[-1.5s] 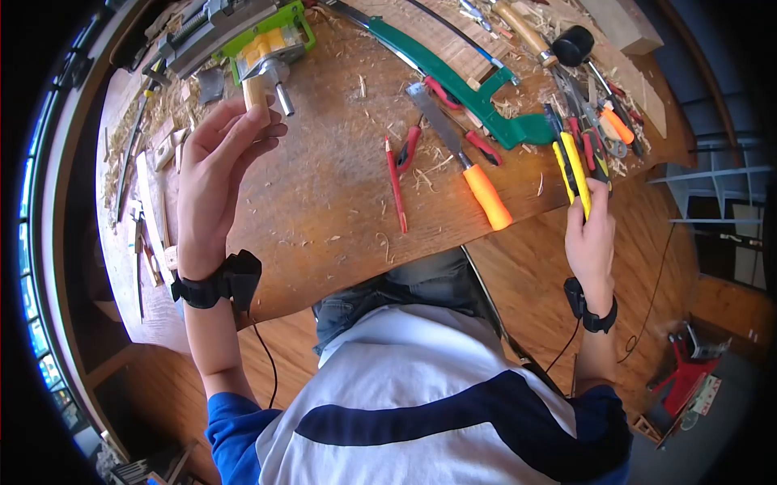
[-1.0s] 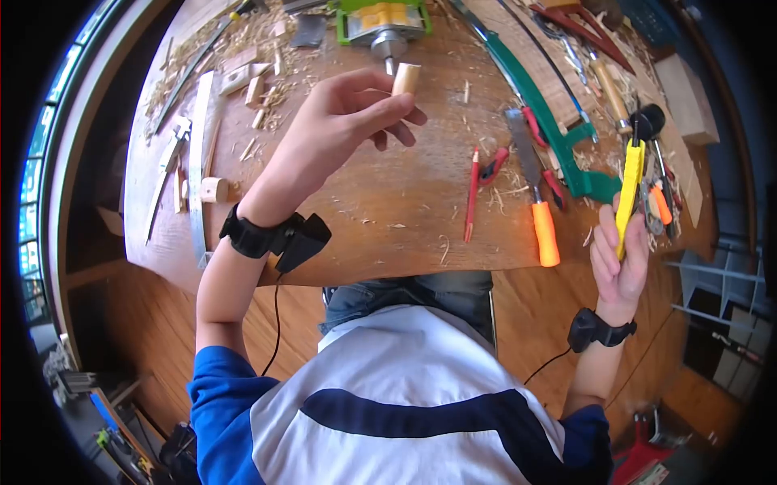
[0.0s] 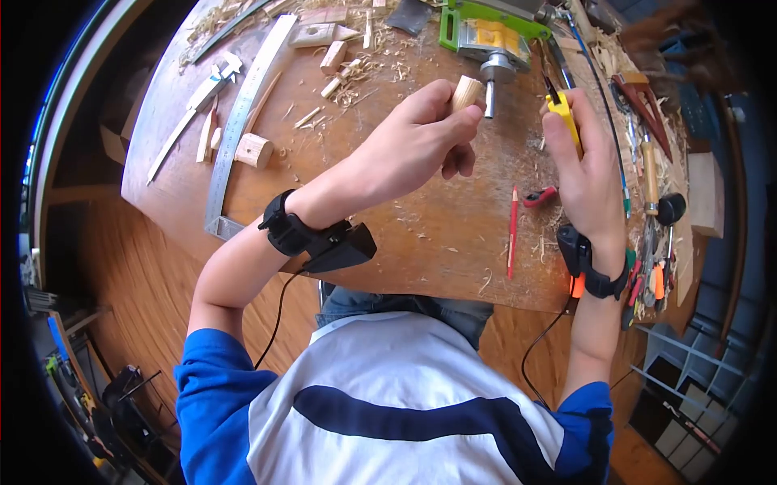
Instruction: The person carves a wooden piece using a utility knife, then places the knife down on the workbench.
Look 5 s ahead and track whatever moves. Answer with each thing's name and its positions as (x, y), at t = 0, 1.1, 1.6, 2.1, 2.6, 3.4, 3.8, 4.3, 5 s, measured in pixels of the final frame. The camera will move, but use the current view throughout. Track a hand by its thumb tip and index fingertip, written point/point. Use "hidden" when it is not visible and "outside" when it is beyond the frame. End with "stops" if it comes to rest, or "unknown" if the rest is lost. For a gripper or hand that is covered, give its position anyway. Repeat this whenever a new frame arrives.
short pale wooden dowel: (465, 97) (470, 127) (469, 131) (464, 119) (453, 103) (460, 108) (473, 131) (475, 139) (476, 138)
yellow and black utility knife: (563, 119) (536, 160) (529, 167) (527, 165) (572, 153) (564, 151) (541, 159) (516, 159) (518, 164)
left hand: (485, 109)/(484, 118) (487, 136)/(494, 139) (485, 146)/(488, 156) (478, 128)/(491, 135) (462, 102)/(479, 116) (466, 110)/(484, 121) (489, 145)/(497, 146) (490, 160)/(493, 154) (484, 158)/(488, 155)
right hand: (552, 108)/(559, 116) (499, 148)/(535, 167) (495, 157)/(529, 165) (504, 164)/(520, 139) (587, 121)/(548, 135) (611, 121)/(532, 136) (517, 150)/(532, 152) (488, 159)/(512, 150) (493, 161)/(507, 138)

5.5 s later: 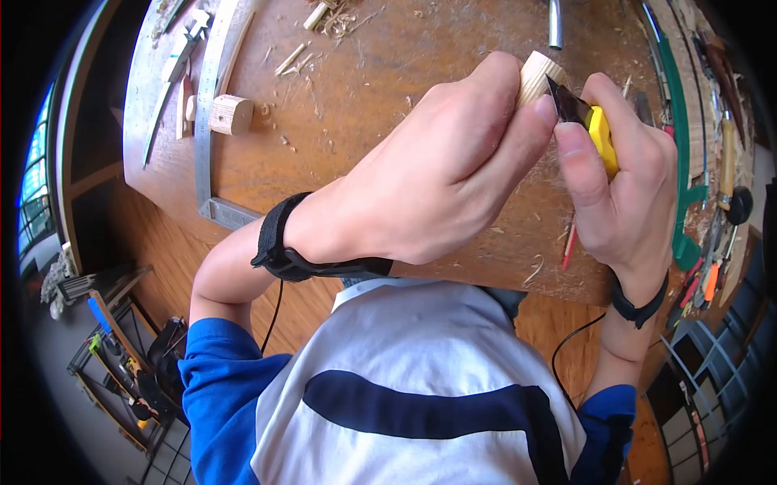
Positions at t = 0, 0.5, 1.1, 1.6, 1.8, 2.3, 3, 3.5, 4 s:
short pale wooden dowel: (535, 80) (531, 76) (541, 85) (565, 122) (536, 77) (538, 86) (550, 94) (545, 83) (541, 72)
yellow and black utility knife: (600, 137) (597, 140) (613, 139) (634, 92) (635, 119) (608, 138) (617, 124) (605, 143) (623, 139)
left hand: (542, 109)/(533, 126) (540, 101)/(537, 118) (549, 112)/(546, 123) (555, 147)/(559, 146) (544, 99)/(536, 122) (535, 115)/(538, 123) (544, 133)/(548, 123) (541, 121)/(540, 98) (543, 101)/(537, 91)
right hand: (560, 131)/(578, 87) (560, 134)/(571, 95) (586, 143)/(582, 99) (596, 104)/(611, 95) (635, 111)/(622, 99) (577, 135)/(579, 103) (574, 136)/(583, 104) (574, 140)/(582, 115) (594, 137)/(597, 101)

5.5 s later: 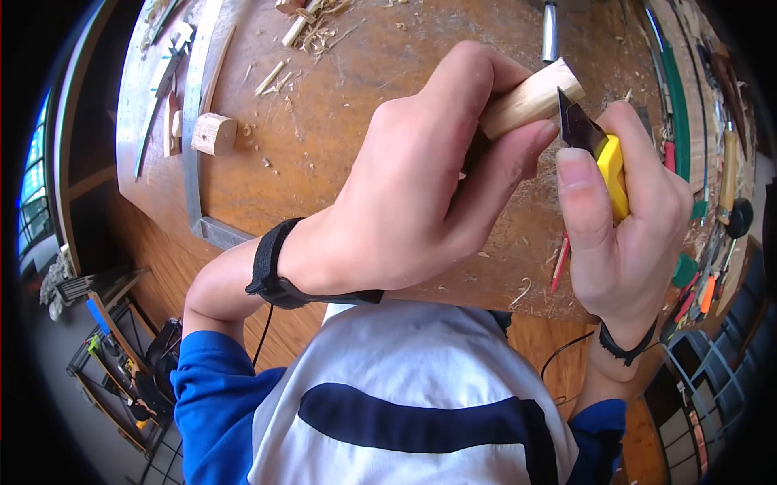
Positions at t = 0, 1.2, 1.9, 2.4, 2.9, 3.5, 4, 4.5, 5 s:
short pale wooden dowel: (533, 99) (482, 58) (471, 46) (471, 48) (508, 70) (532, 99) (500, 57) (531, 99) (530, 87)
yellow and black utility knife: (611, 171) (655, 131) (640, 116) (618, 114) (642, 147) (610, 164) (652, 136) (605, 162) (606, 157)
left hand: (512, 134)/(520, 90) (520, 73)/(521, 79) (502, 59)/(504, 85) (505, 64)/(504, 86) (538, 107)/(530, 118) (537, 140)/(517, 148) (518, 96)/(500, 113) (534, 137)/(523, 138) (539, 124)/(527, 130)
right hand: (567, 156)/(590, 117) (664, 114)/(619, 59) (626, 153)/(606, 84) (609, 173)/(599, 91) (633, 159)/(624, 127) (565, 150)/(596, 144) (627, 127)/(627, 133) (577, 159)/(587, 145) (586, 161)/(589, 141)

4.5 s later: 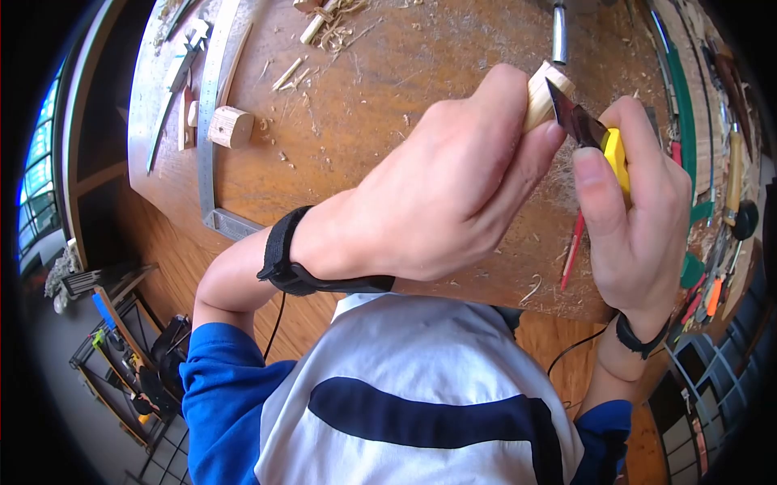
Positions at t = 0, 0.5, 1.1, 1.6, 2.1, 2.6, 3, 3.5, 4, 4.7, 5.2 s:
short pale wooden dowel: (543, 97) (541, 86) (547, 93) (534, 86) (545, 91) (542, 95) (537, 89) (537, 89) (532, 79) (533, 80) (529, 72)
yellow and black utility knife: (613, 158) (614, 153) (644, 114) (604, 158) (607, 159) (606, 166) (604, 163) (611, 162) (611, 164) (618, 166) (635, 165)
left hand: (546, 133)/(535, 135) (550, 120)/(539, 127) (573, 153)/(553, 145) (540, 123)/(522, 127) (533, 133)/(535, 123) (531, 136)/(535, 126) (523, 131)/(528, 118) (528, 127)/(531, 105) (529, 113)/(527, 86) (530, 112)/(531, 82) (540, 104)/(530, 104)
right hand: (586, 154)/(596, 142) (595, 155)/(598, 138) (622, 109)/(624, 121) (576, 150)/(591, 138) (573, 149)/(599, 131) (572, 152)/(597, 142) (569, 145)/(593, 138) (577, 149)/(599, 135) (579, 142)/(599, 137) (580, 145)/(599, 139) (601, 145)/(611, 136)

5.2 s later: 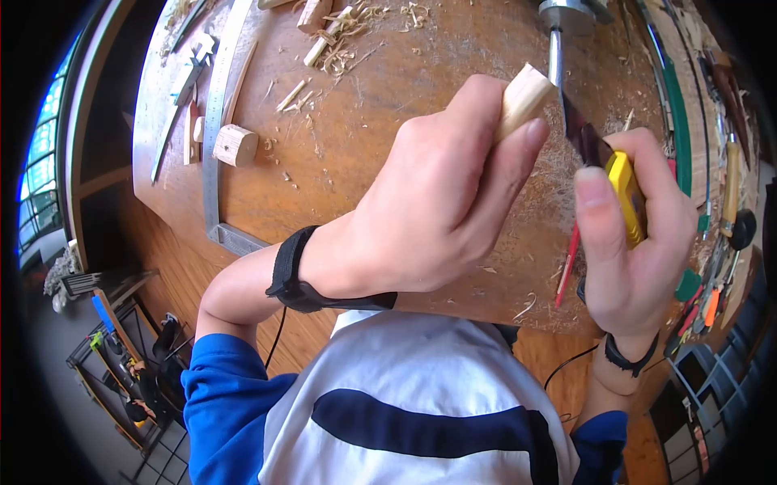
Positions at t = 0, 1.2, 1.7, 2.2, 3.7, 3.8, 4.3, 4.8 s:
short pale wooden dowel: (522, 102) (541, 121) (536, 118) (534, 104) (532, 122) (537, 128) (548, 146) (546, 146)
yellow and black utility knife: (623, 190) (614, 194) (606, 197) (663, 144) (623, 188) (642, 164) (646, 167) (642, 177)
left hand: (532, 134)/(523, 133) (543, 156)/(547, 159) (526, 159)/(530, 157) (536, 142)/(522, 151) (538, 185)/(508, 156) (535, 174)/(502, 147) (538, 193)/(507, 165) (529, 186)/(503, 151)
right hand: (590, 173)/(601, 162) (580, 192)/(590, 160) (574, 189)/(585, 162) (654, 149)/(633, 143) (578, 186)/(593, 163) (616, 150)/(618, 147) (611, 165)/(616, 156) (592, 187)/(604, 167)

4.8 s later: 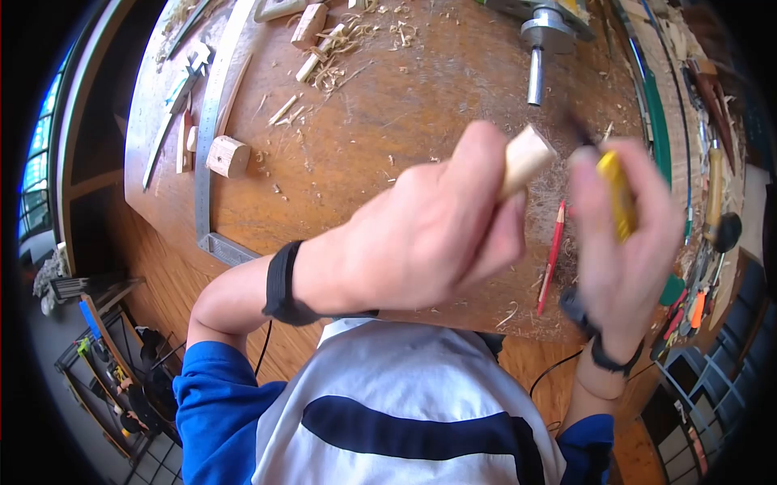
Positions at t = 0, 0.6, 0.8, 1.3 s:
short pale wooden dowel: (523, 161) (522, 168) (512, 148) (509, 148)
yellow and black utility knife: (616, 188) (638, 184) (599, 226) (606, 216)
left hand: (507, 199)/(482, 166) (515, 215)/(487, 188) (512, 199)/(482, 177) (514, 194)/(480, 183)
right hand: (566, 199)/(579, 180) (611, 167)/(617, 161) (559, 229)/(577, 193) (569, 220)/(583, 187)

